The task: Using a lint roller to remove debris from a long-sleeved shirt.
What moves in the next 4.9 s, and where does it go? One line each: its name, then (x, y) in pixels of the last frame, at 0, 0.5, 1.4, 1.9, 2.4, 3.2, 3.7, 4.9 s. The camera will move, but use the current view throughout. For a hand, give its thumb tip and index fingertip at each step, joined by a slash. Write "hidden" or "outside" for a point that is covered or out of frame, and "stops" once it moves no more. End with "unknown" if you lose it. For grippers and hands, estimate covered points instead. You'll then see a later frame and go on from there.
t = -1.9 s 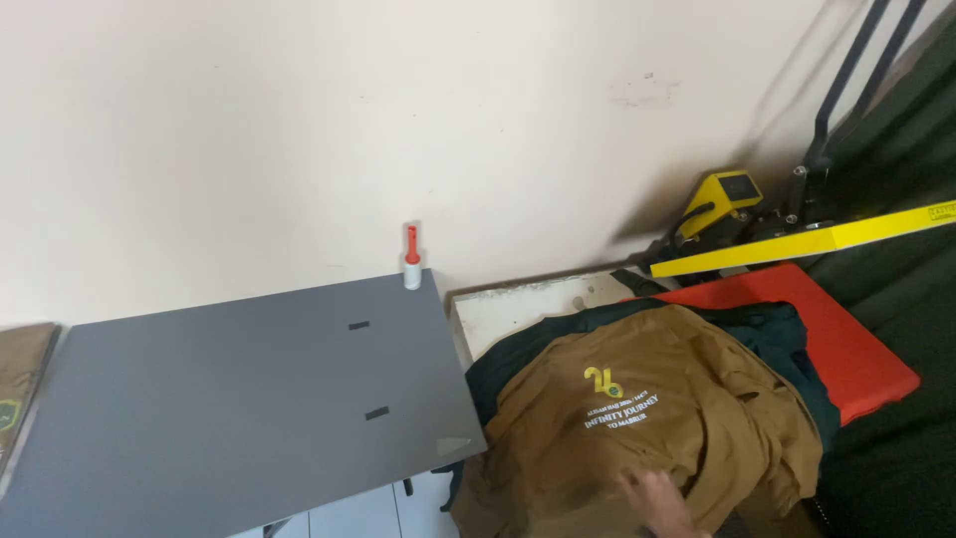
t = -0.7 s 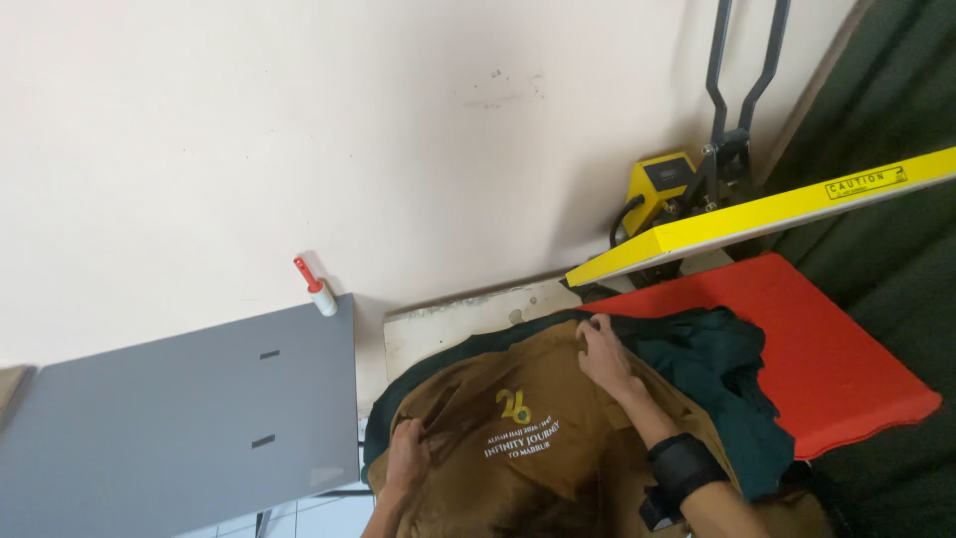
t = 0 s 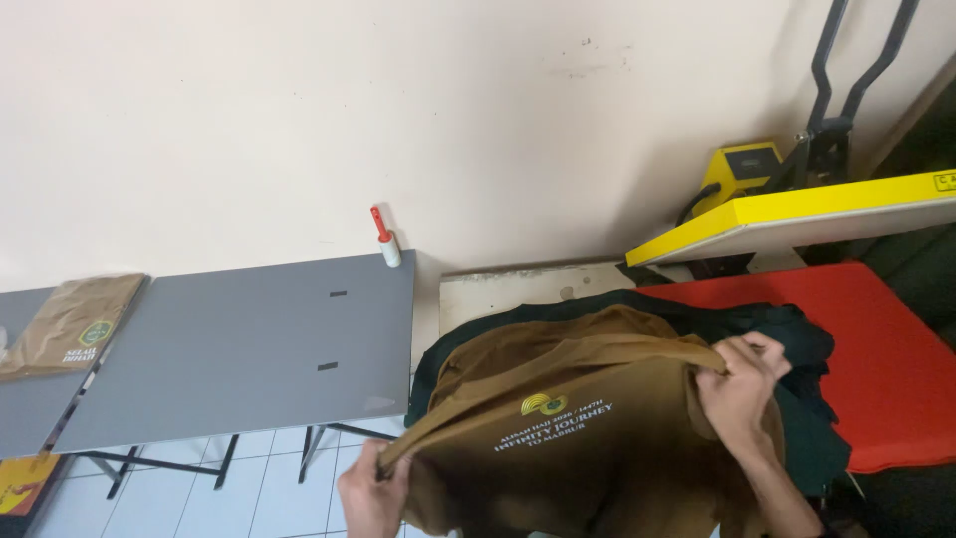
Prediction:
brown long-sleeved shirt: (575, 456) (489, 514) outside outside outside outside (25, 366) (280, 418)
left hand: (415, 450)/(396, 450) (200, 388)/(202, 378) outside outside outside outside outside (1, 421)/(15, 416)
right hand: (709, 362)/(712, 348) (780, 351)/(776, 336) unknown

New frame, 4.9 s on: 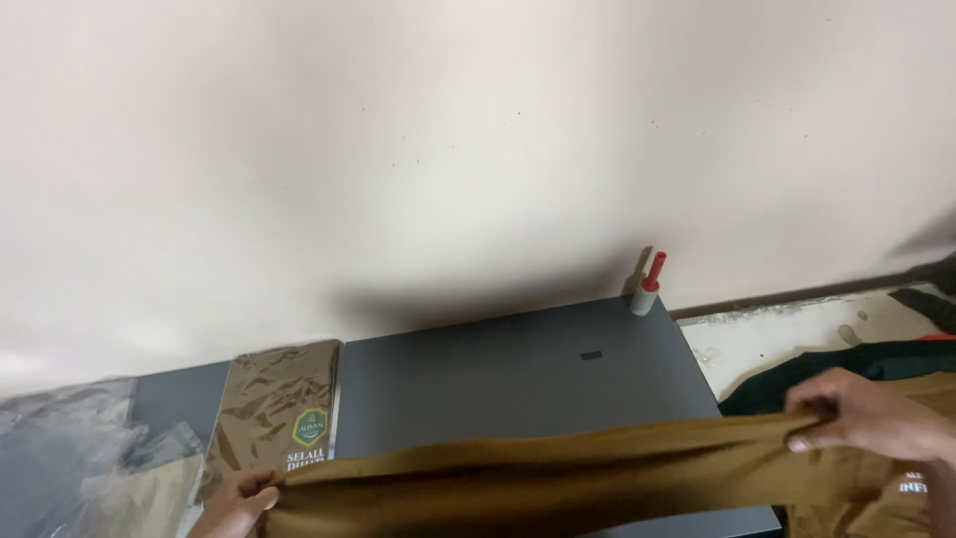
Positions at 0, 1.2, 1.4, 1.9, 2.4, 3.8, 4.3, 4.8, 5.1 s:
brown long-sleeved shirt: (597, 478) (460, 444) (465, 429) (460, 427) (465, 438) (448, 458) (451, 443) stops
lint roller with red handle: (650, 285) (650, 285) (650, 285) (650, 285) (650, 285) (515, 457) (643, 382) (558, 426) (618, 399)
left hand: (276, 480)/(283, 471) (450, 425)/(434, 393) (454, 421)/(428, 385) (492, 477)/(463, 432) (496, 463)/(442, 430) (456, 490)/(423, 433) (449, 457)/(412, 446) (441, 441)/(413, 404) (435, 435)/(402, 406)
right hand: (783, 442)/(789, 427) (600, 383)/(614, 355) (600, 374)/(609, 341) (593, 391)/(613, 356) (636, 326)/(664, 304) (531, 493)/(535, 466) (646, 420)/(656, 404) (588, 458)/(593, 438) (633, 443)/(636, 420)

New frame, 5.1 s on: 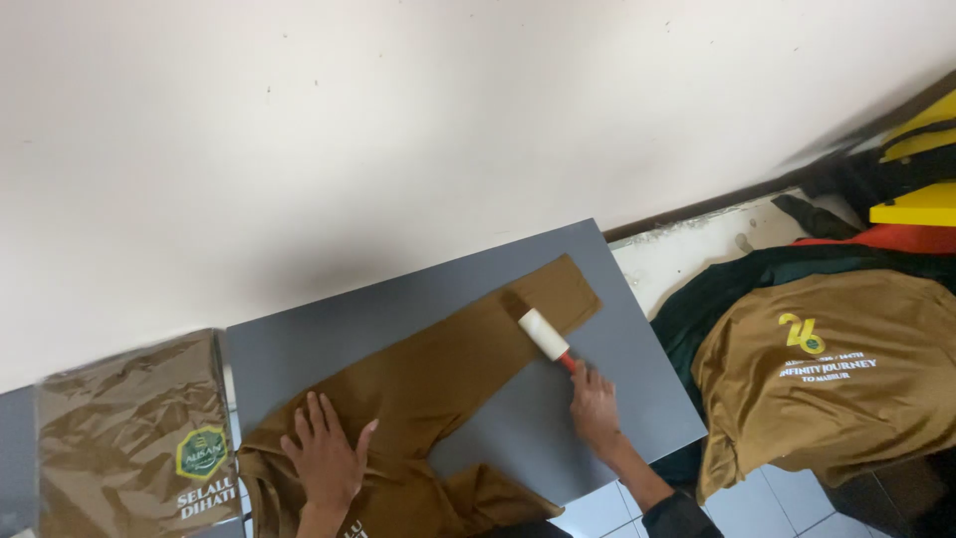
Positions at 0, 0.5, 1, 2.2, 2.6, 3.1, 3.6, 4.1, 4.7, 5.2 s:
brown long-sleeved shirt: (388, 433) (382, 432) (377, 436) (386, 440) (367, 451) (371, 439) (392, 449) (383, 457) (374, 446) (386, 450)
lint roller with red handle: (551, 342) (465, 364) (494, 338) (609, 288) (445, 426) (499, 343) (488, 363) (495, 317) (419, 351) (578, 279)
left hand: (371, 423)/(319, 398) (356, 436)/(310, 404) (363, 457)/(309, 418) (442, 507)/(435, 480) (440, 496)/(430, 468) (418, 463)/(408, 450) (366, 429)/(328, 398) (344, 420)/(305, 392) (336, 427)/(310, 389) (356, 429)/(315, 398)
right hand: (576, 385)/(577, 363) (503, 397)/(502, 389) (524, 372)/(525, 357) (608, 333)/(612, 333) (490, 445)/(490, 429) (521, 382)/(525, 375) (520, 393)/(523, 381) (518, 353)/(525, 350) (449, 385)/(456, 380) (586, 317)/(596, 314)

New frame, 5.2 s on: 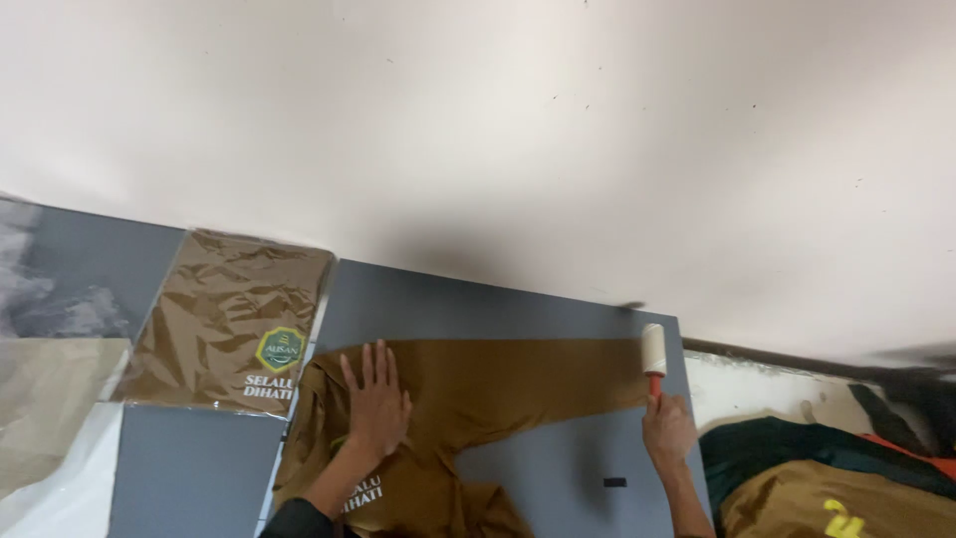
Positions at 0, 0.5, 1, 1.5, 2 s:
brown long-sleeved shirt: (426, 426) (428, 424) (433, 432) (436, 445) (496, 446)
lint roller with red handle: (654, 360) (538, 408) (648, 380) (689, 362) (517, 369)
left hand: (409, 395)/(389, 352) (444, 454)/(414, 392) (443, 459)/(414, 395) (461, 467)/(423, 406) (567, 503)/(561, 460)
right hand: (645, 398)/(655, 400) (554, 460)/(559, 452) (655, 425)/(662, 425) (684, 405)/(688, 407) (539, 397)/(543, 382)

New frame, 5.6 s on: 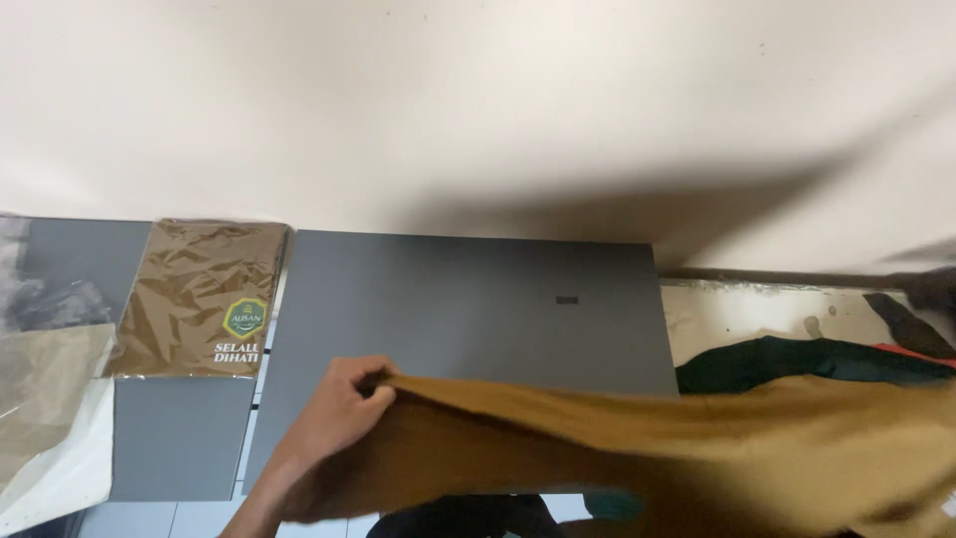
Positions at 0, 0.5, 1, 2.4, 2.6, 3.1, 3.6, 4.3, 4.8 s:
brown long-sleeved shirt: (732, 456) (672, 405) (655, 405) (578, 397) (583, 434) (587, 435) (576, 421) (575, 426) (581, 418)
lint roller with red handle: hidden (629, 331) (604, 310) (409, 439) (465, 432) (446, 436) (434, 412) (329, 460) (329, 453)
left hand: (382, 390)/(391, 384) (425, 379)/(400, 376) (378, 444)/(367, 422) (301, 461)/(299, 446) (304, 463)/(306, 441) (307, 462)/(301, 453) (304, 425)/(293, 418) (296, 426)/(287, 417) (292, 425)/(277, 420)

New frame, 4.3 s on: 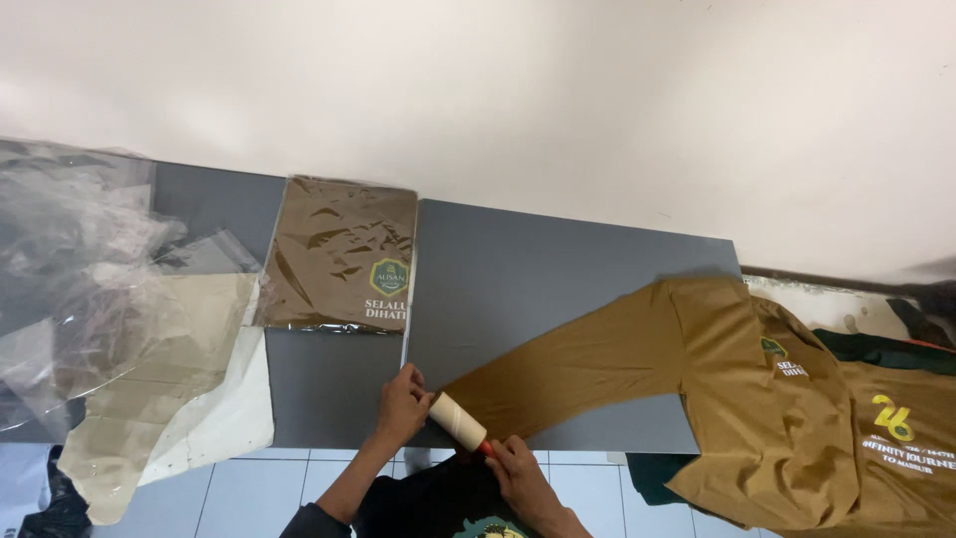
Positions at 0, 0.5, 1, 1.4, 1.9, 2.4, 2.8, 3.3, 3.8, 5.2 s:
brown long-sleeved shirt: (724, 389) (729, 381) (742, 392) (738, 356) (731, 374) (754, 374) (745, 381) (744, 374) (723, 378) (713, 381)
lint roller with red handle: (465, 427) (466, 420) (672, 322) (532, 371) (581, 362) (658, 311) (588, 378) (644, 341) (643, 368) (588, 338)
left hand: (432, 395)/(423, 386) (428, 394)/(417, 388) (421, 399)/(418, 390) (436, 401)/(423, 392) (422, 395)/(416, 408) (426, 410)/(412, 398) (476, 430)/(475, 393) (439, 433)/(417, 410) (434, 464)/(421, 486) (514, 326)/(505, 325)
right hand: (498, 454)/(500, 440) (500, 447)/(501, 439) (669, 351)/(676, 348) (564, 394)/(564, 385) (597, 398)/(598, 387) (660, 343)/(666, 336) (619, 392)/(622, 381) (650, 373)/(654, 369) (648, 403)/(653, 396) (604, 378)/(613, 358)

